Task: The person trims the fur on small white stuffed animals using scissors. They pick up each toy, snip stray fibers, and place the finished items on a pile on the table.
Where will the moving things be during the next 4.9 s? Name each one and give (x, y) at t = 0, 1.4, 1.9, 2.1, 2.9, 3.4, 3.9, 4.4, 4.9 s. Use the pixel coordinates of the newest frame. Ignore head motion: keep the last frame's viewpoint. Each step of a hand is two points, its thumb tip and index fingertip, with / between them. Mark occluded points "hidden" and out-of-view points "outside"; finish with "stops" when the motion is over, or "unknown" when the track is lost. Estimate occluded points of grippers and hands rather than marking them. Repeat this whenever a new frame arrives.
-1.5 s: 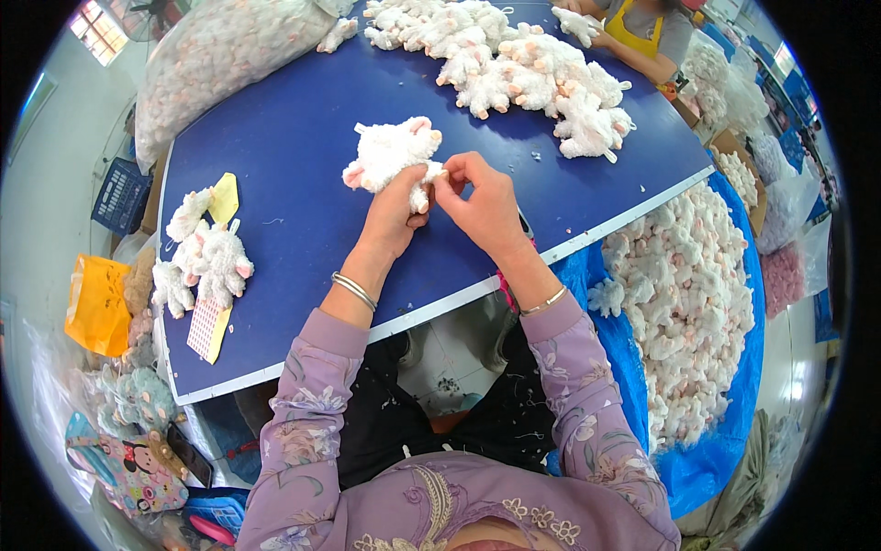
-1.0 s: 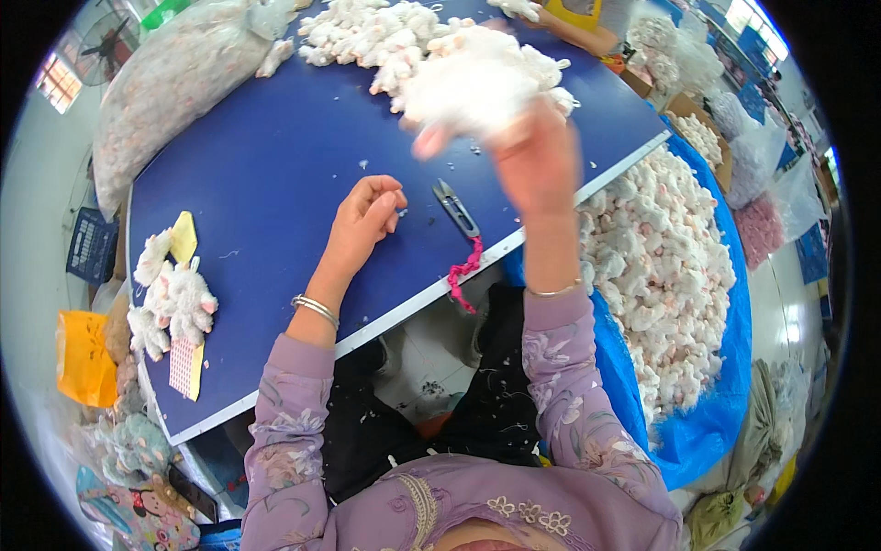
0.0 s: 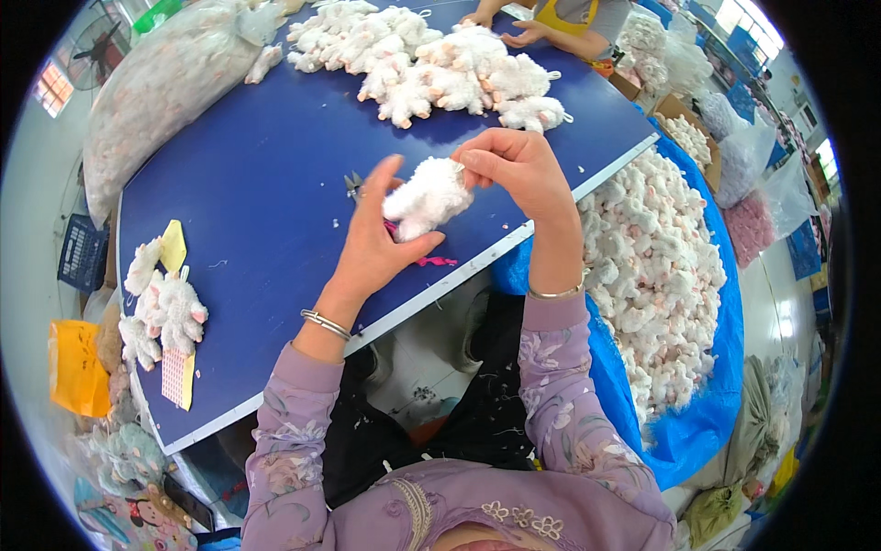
white plush lamb: (428, 196) (391, 175) (389, 176) (389, 177) (402, 179) (400, 176) (408, 170) (703, 57) hidden
left hand: (435, 235)/(403, 171) (398, 198)/(413, 212) (387, 193)/(404, 203) (394, 199)/(410, 212) (416, 211)/(425, 227) (383, 187)/(412, 224) (394, 190)/(407, 223) (411, 206)/(422, 217) (415, 209)/(424, 223)
right hand: (467, 151)/(458, 155) (466, 131)/(446, 146) (434, 167)/(426, 159) (440, 160)/(439, 168) (453, 139)/(446, 146) (417, 166)/(412, 166) (431, 159)/(425, 172) (637, 115)/(606, 78) (524, 130)/(531, 126)

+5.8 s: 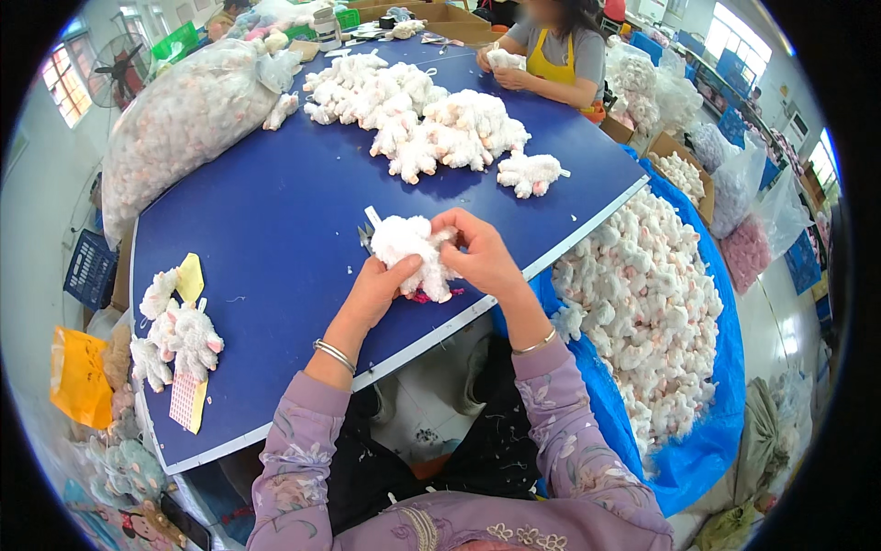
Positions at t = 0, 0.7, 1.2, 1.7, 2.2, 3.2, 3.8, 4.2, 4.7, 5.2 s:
white plush lamb: (412, 252) (397, 246) (398, 250) (393, 244) (394, 245) (397, 244) (418, 219) (416, 227) (421, 235) (414, 249)
left hand: (410, 251)/(421, 247) (389, 241)/(399, 241) (386, 241)/(408, 241) (388, 242)/(394, 238) (379, 242)/(393, 234) (382, 245)/(397, 235) (372, 228)/(389, 219) (382, 235)/(387, 227) (382, 240)/(390, 233) (389, 233)/(398, 233)
right hand: (448, 244)/(438, 233) (434, 230)/(426, 224) (437, 232)/(430, 234) (438, 223)/(439, 242) (422, 240)/(415, 226) (431, 237)/(420, 224) (442, 217)/(433, 221) (438, 221)/(430, 226) (434, 223)/(431, 212) (423, 233)/(419, 218)

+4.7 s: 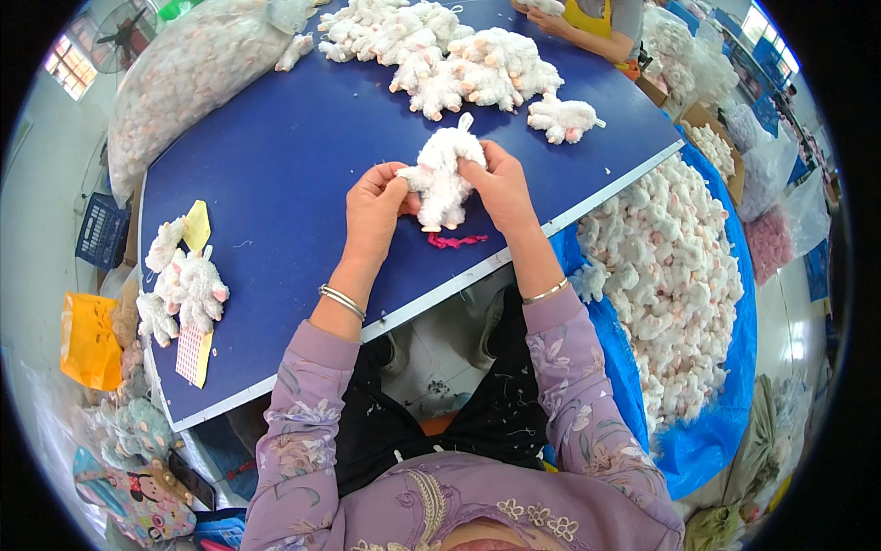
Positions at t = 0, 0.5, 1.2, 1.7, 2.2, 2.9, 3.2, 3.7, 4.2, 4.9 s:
white plush lamb: (445, 175) (437, 189) (431, 203) (443, 184) (427, 177) (456, 165) (459, 170) (453, 170) (784, 172) hidden
white plush lamb: (563, 118) (563, 118) (563, 118) (563, 118) (563, 118) (563, 118) (563, 118) (563, 118) (563, 118) (536, 125)
left hand: (401, 179)/(410, 171) (409, 171)/(420, 172) (395, 175)/(408, 185) (400, 168)/(402, 170) (409, 173)/(416, 166) (416, 182)/(421, 165) (426, 189)/(427, 173) (405, 172)/(410, 183) (399, 168)/(414, 185) (414, 177)/(424, 191)
right hand: (459, 163)/(456, 151) (447, 173)/(443, 157) (448, 176)/(429, 151) (465, 151)/(450, 141) (478, 145)/(466, 137) (481, 149)/(472, 145) (482, 151)/(470, 150) (476, 151)/(468, 148) (598, 109)/(604, 101) (557, 131)/(564, 125)

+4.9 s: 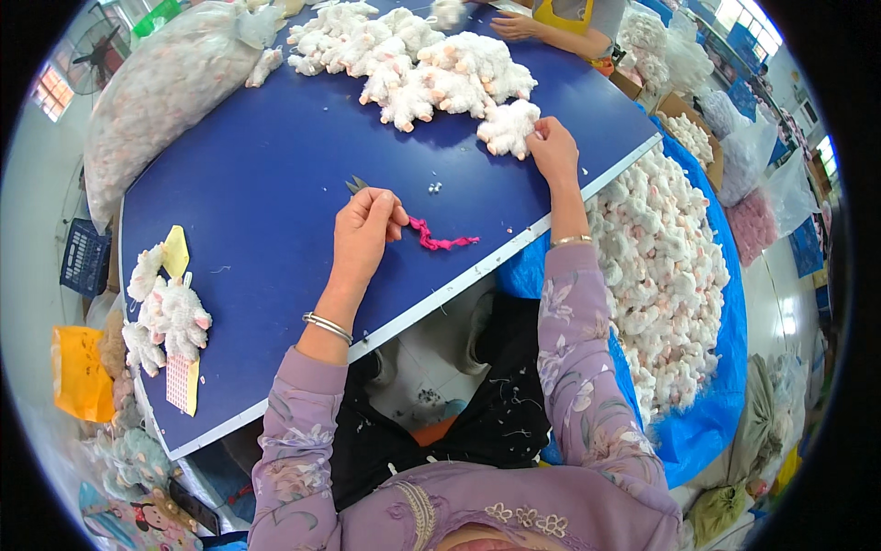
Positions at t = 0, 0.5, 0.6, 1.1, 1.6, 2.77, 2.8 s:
white plush lamb: (508, 128) (423, 192) (421, 194) (389, 174) (411, 170) stops
left hand: (387, 192)/(398, 206) (398, 195)/(397, 185) (392, 194)/(391, 191) (359, 185)/(362, 182) (397, 191)/(397, 214) (380, 190)/(384, 215) (383, 192)/(384, 216)
right hand: (530, 133)/(537, 126) (446, 162)/(437, 149) (445, 157)/(436, 144) (431, 164)/(415, 168) (435, 166)/(431, 164) (433, 174)/(428, 155) (432, 174)/(426, 155)

